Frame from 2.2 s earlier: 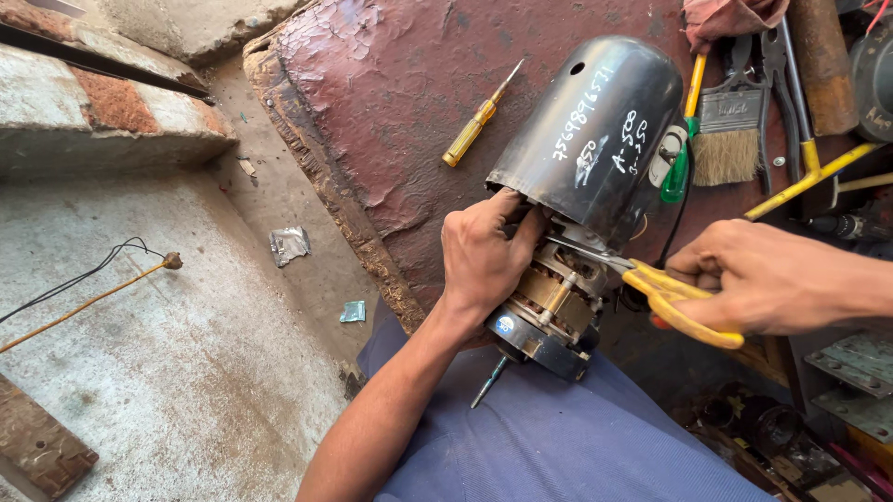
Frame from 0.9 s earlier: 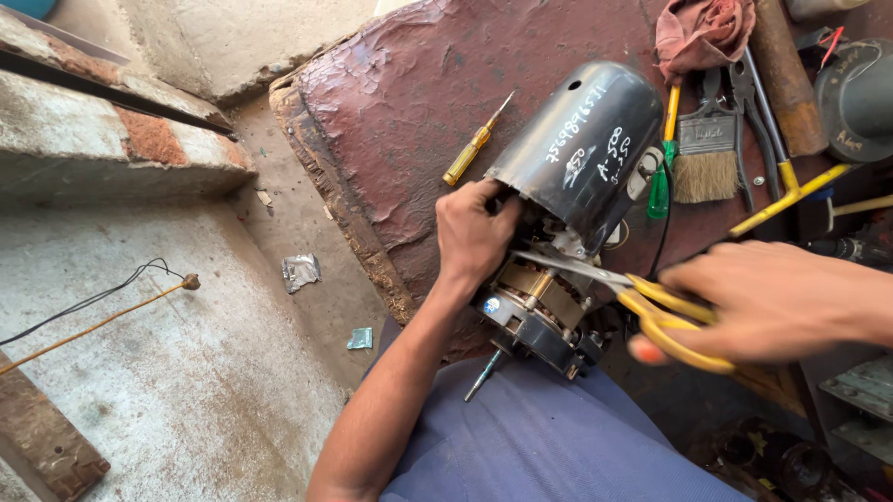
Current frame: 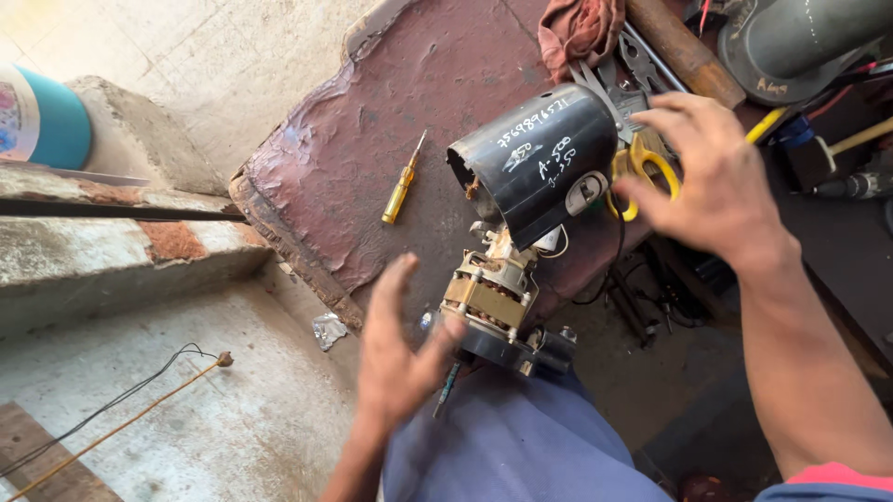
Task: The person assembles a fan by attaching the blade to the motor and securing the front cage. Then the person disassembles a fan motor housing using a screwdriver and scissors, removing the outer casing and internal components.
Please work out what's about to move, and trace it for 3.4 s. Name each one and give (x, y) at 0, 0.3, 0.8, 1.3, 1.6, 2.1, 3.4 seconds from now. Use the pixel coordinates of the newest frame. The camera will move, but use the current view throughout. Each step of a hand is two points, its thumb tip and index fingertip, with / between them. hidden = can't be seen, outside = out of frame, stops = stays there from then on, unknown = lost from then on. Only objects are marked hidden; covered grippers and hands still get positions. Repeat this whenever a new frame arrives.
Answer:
yellow-handled scissors: (629, 144) (623, 153) (613, 168) stops
black motor casing with white writing: (536, 162) (524, 166) (502, 87) (515, 111) stops
fan motor with shaft: (490, 304) (476, 317) (414, 305) (422, 303) (430, 303) (427, 309) (445, 310)
yellow tester screwdriver: (405, 179) (405, 179) (405, 179) (405, 179) (405, 179) (371, 205) (545, 299)
left hand: (461, 313)/(406, 253) (475, 355)/(430, 310) (404, 340)/(378, 312) (397, 332)/(381, 302) (414, 337)/(379, 291) (378, 216)/(358, 212) (482, 301)/(441, 209)
right hand: (619, 195)/(635, 117) (546, 248)/(463, 154) (526, 87)/(448, 65) (534, 274)/(533, 262) (531, 307)/(524, 294) (525, 318)/(524, 301) (526, 308)/(521, 278)

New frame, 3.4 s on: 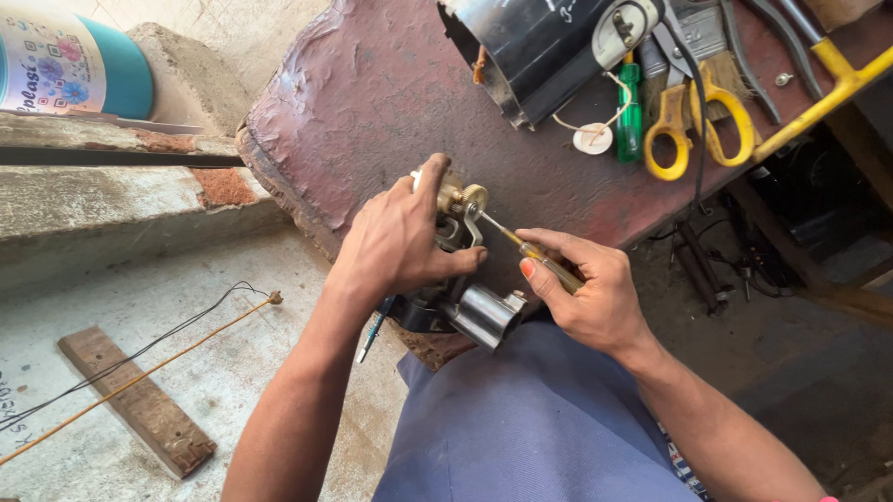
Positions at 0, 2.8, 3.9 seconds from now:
fan motor with shaft: (435, 265) (386, 244) (415, 267)
yellow tester screwdriver: (533, 254) (441, 237) (505, 212)
left hand: (479, 257)/(435, 153) (417, 255)/(376, 184) (465, 244)/(416, 177)
right hand: (526, 264)/(523, 230) (442, 236)/(439, 240) (502, 215)/(507, 245)

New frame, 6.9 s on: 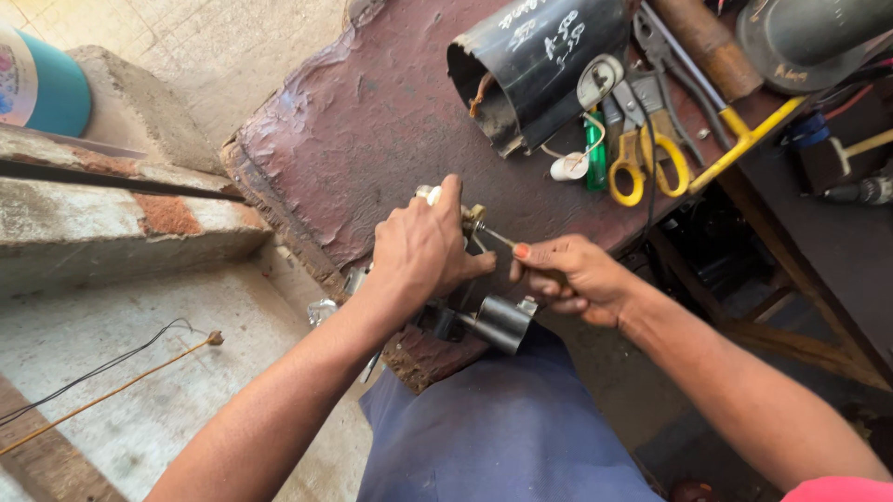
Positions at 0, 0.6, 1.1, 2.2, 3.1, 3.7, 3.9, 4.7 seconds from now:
yellow tester screwdriver: (527, 255) (534, 258) (537, 253) (524, 230) (560, 237) (540, 234) (536, 235) (530, 238)
left hand: (494, 262)/(449, 192) (497, 260)/(452, 198) (497, 260)/(448, 189) (495, 257)/(451, 191) (476, 249)/(447, 182) stops
right hand: (523, 248)/(521, 271) (533, 254)/(527, 254) (528, 254)/(529, 256) (489, 230)/(489, 223) (515, 244)/(519, 234) (503, 233)/(499, 222) (497, 235)/(492, 222) (491, 234)/(494, 219)

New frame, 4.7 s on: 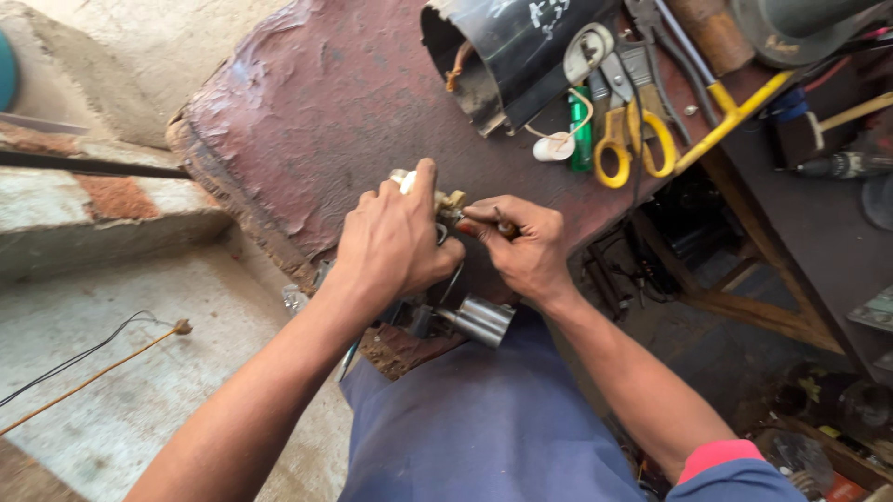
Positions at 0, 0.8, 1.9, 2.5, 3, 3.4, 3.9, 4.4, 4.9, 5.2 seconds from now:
yellow tester screwdriver: (505, 227) (492, 229) (514, 253) (512, 250) (510, 250) (508, 239) (504, 247) (506, 242) (500, 238) (498, 239)
left hand: (449, 244)/(418, 168) (453, 239)/(422, 170) (461, 222)/(424, 165) (459, 224)/(424, 168) (457, 225)/(420, 167) (456, 224)/(419, 167) (449, 227)/(419, 168) stops
right hand: (465, 223)/(468, 207) (464, 219)/(469, 217) (511, 259)/(506, 232) (511, 260)/(505, 231) (506, 262)/(501, 233) (513, 253)/(502, 222) (492, 252)/(493, 240) (501, 231)/(496, 241) (491, 252)/(495, 230) (492, 243)/(491, 234)

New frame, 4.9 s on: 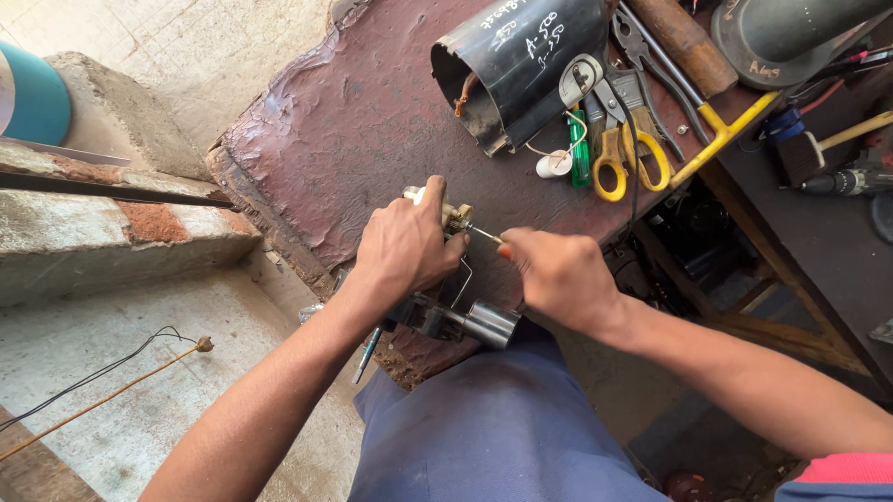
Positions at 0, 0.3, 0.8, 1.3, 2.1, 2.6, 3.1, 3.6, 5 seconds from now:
fan motor with shaft: (426, 280) (426, 281) (426, 280) (424, 281) (424, 282) (424, 282) (422, 280) (423, 282) (398, 276)
yellow tester screwdriver: (512, 247) (510, 248) (518, 247) (511, 249) (511, 248) (510, 246) (508, 243) (513, 244) (538, 298)
left hand: (464, 235)/(432, 184) (461, 233)/(430, 181) (464, 236)/(432, 185) (464, 238)/(432, 185) (461, 240)/(429, 189) (461, 238)/(430, 192) (460, 238)/(428, 191) (461, 239)/(429, 186) (374, 287)/(353, 237)
right hand: (503, 260)/(507, 240) (504, 252)/(504, 243) (506, 244)/(508, 259) (498, 254)/(501, 231) (506, 248)/(502, 255) (501, 250)/(504, 235) (503, 256)/(511, 243) (502, 237)/(505, 231) (519, 320)/(520, 271)

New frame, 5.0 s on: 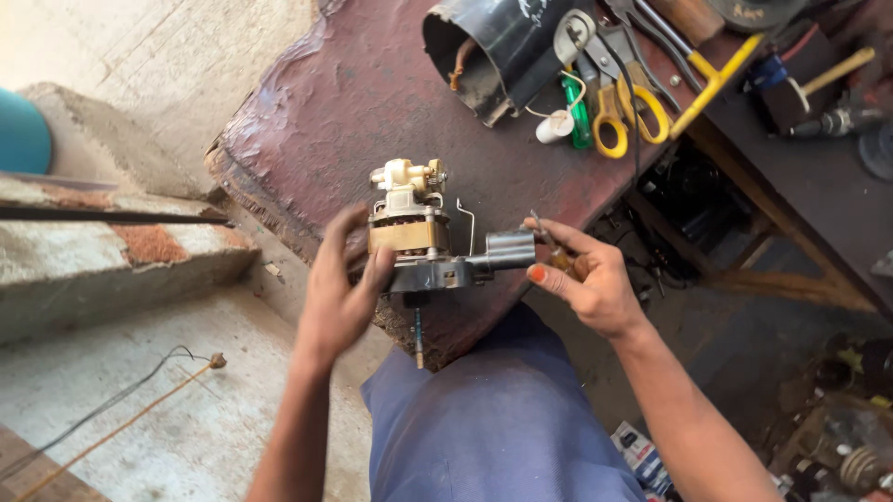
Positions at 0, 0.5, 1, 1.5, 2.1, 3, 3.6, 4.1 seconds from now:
fan motor with shaft: (412, 237) (444, 228) (440, 222) (446, 227) (409, 234) (429, 256) (450, 252) (447, 255)
yellow tester screwdriver: (554, 248) (588, 234) (518, 326) (538, 259) (525, 269) (497, 243) (523, 242) (521, 244)
left hand: (390, 246)/(363, 202) (426, 281)/(402, 254) (432, 288)/(403, 245) (414, 276)/(396, 252) (368, 157)/(354, 182) (405, 204)/(394, 213) (435, 206)/(418, 211) (431, 204)/(411, 216)
right hand: (537, 272)/(532, 225) (556, 235)/(572, 208) (512, 339)/(511, 316) (504, 267)/(521, 227) (482, 257)/(485, 265) (508, 259)/(499, 229) (523, 265)/(553, 257) (552, 283)/(546, 250)

